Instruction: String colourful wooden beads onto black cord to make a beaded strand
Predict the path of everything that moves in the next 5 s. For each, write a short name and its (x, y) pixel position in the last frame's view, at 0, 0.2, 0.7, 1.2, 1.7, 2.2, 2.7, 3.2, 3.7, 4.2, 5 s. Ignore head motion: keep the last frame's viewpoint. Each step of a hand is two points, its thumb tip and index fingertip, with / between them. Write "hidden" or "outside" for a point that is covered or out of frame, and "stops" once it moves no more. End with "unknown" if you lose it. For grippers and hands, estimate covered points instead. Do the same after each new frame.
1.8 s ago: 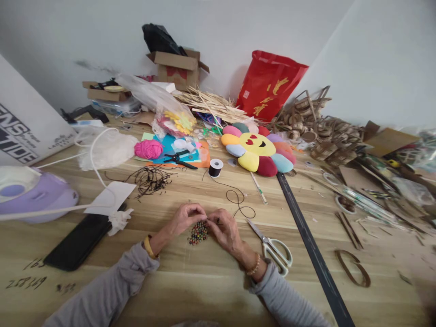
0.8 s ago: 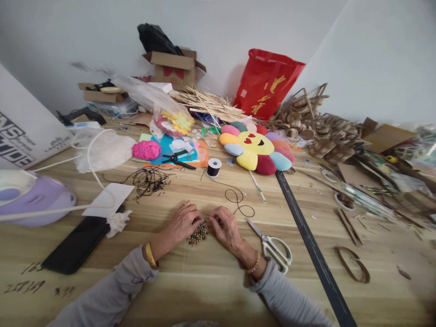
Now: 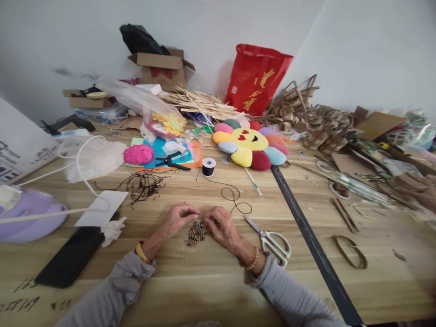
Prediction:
left hand: (199, 217)/(199, 216) (199, 217)/(199, 217) (200, 218)/(201, 218) (202, 220)/(202, 219) (203, 220)/(198, 222) (198, 214)/(195, 215) (200, 217)/(197, 219) (199, 218)/(198, 221) (194, 224)/(196, 227) (196, 222)/(197, 225) (198, 220)/(196, 220)
right hand: (208, 219)/(206, 222) (207, 219)/(206, 223) (206, 220)/(204, 223) (205, 222)/(203, 223) (204, 223)/(201, 223) (213, 214)/(211, 212) (204, 224)/(204, 218) (208, 218)/(207, 221) (210, 217)/(208, 219) (209, 217)/(208, 220) (206, 222)/(205, 225)

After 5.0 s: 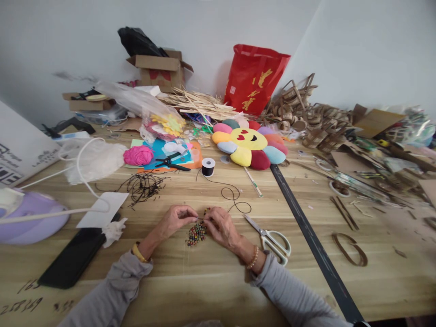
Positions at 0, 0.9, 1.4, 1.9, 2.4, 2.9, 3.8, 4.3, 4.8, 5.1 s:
left hand: (198, 220)/(196, 219) (200, 221)/(197, 221) (202, 222)/(198, 223) (200, 218)/(196, 220) (197, 214)/(194, 217) (202, 218)/(199, 222) (196, 224)/(196, 228) (197, 224)/(196, 228) (198, 219)/(196, 219) (198, 220)/(195, 218)
right hand: (206, 221)/(205, 225) (205, 222)/(204, 225) (204, 224)/(202, 224) (208, 219)/(207, 219) (211, 219)/(207, 209) (205, 222)/(204, 223) (209, 217)/(207, 221) (208, 217)/(207, 221) (207, 219)/(206, 223) (206, 220)/(205, 224)

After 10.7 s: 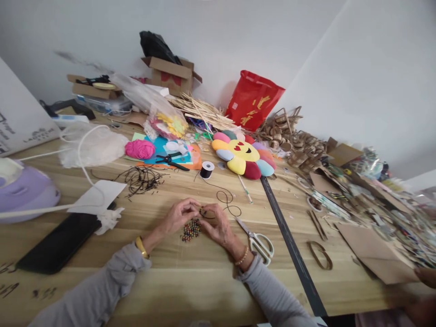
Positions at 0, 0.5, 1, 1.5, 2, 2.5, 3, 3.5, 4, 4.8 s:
small wooden bead: hidden hidden hidden hidden hidden (190, 223) (192, 217) (196, 214) (195, 215) (197, 218)
left hand: (199, 214)/(199, 209) (199, 216)/(201, 212) (197, 216)/(199, 212) (198, 218)/(200, 213) (188, 223)/(190, 225) (188, 224)/(189, 227) (190, 221)/(192, 222) (196, 218)/(194, 216) stops
right hand: (202, 222)/(203, 212) (202, 220)/(200, 220) (200, 218)/(198, 220) (201, 219)/(199, 222) (206, 217)/(204, 220) (205, 218)/(202, 221) (204, 215)/(203, 218) (204, 216)/(202, 220) (203, 218)/(201, 222) (200, 220)/(198, 221)

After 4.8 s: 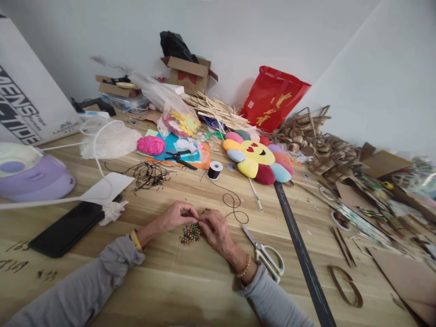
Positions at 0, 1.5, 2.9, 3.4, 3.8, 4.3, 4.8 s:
small wooden bead: hidden hidden (186, 232) (195, 217) stops
left hand: (198, 223)/(196, 221) (200, 218)/(196, 219) (179, 233)/(183, 240) (194, 221)/(194, 221) stops

